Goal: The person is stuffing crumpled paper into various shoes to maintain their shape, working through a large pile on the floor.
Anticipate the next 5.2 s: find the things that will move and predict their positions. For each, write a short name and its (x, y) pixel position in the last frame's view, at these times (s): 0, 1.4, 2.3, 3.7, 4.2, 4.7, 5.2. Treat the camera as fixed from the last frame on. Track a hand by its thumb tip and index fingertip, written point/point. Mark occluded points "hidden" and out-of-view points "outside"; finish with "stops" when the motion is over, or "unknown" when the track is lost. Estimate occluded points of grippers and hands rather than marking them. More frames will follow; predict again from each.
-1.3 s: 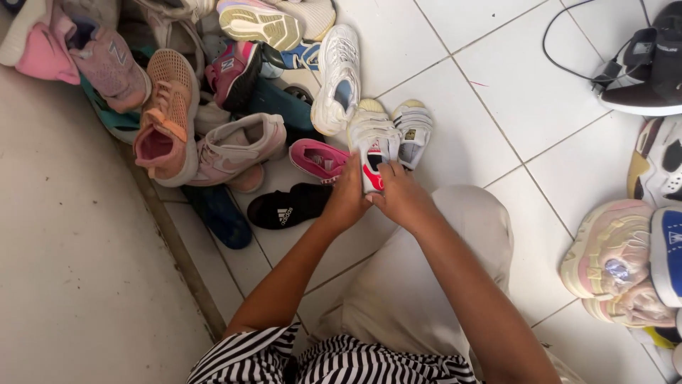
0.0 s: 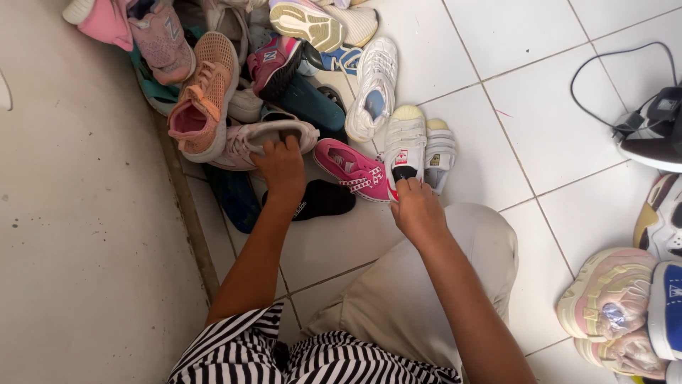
white velcro sneaker with red heel: (406, 149) (362, 154) (359, 158) (273, 132) (270, 136) stops
small white velcro sneaker with black stripes: (439, 155) (439, 155) (435, 150) (349, 181) (345, 181) stops
pale pink high-top sneaker: (259, 144) (253, 178) (236, 192) stops
left hand: (286, 144)/(291, 152) (322, 168)/(316, 146) (358, 204)/(370, 180) (309, 153)/(292, 138) (316, 154)/(294, 132) (310, 156)/(293, 147) (301, 155)/(281, 149)
right hand: (397, 203)/(399, 191) (388, 207)/(390, 196) (418, 195)/(431, 175) (388, 210)/(378, 208) (381, 205)/(373, 203) (374, 153)/(369, 134) (417, 87)/(420, 69)

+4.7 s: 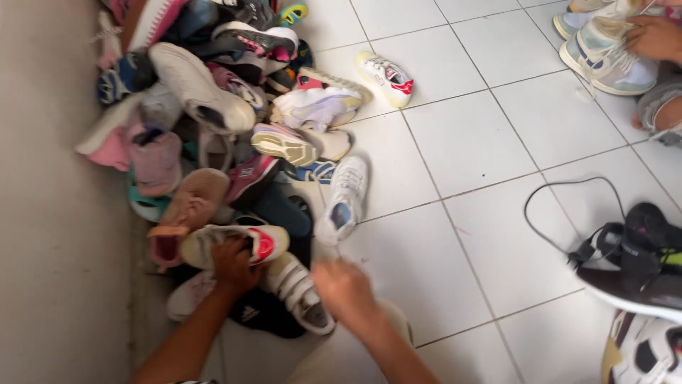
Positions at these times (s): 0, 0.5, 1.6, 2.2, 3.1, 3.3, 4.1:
white velcro sneaker with red heel: (234, 244) (240, 240) (218, 257) (220, 271) stops
white lace-up sneaker with blue insole: (344, 199) (344, 199) (226, 213) (214, 246) stops
white trainer with three black stripes: hidden hidden hidden (214, 10) (214, 10) (218, 11) (244, 19)
left hand: (267, 262)/(253, 252) (264, 257)/(246, 249) (244, 280)/(241, 273) (258, 332)/(234, 320) outside outside outside
right hand: (320, 272)/(317, 254) (378, 202)/(382, 186) (253, 211)/(231, 206) (390, 174)/(382, 179) outside outside outside

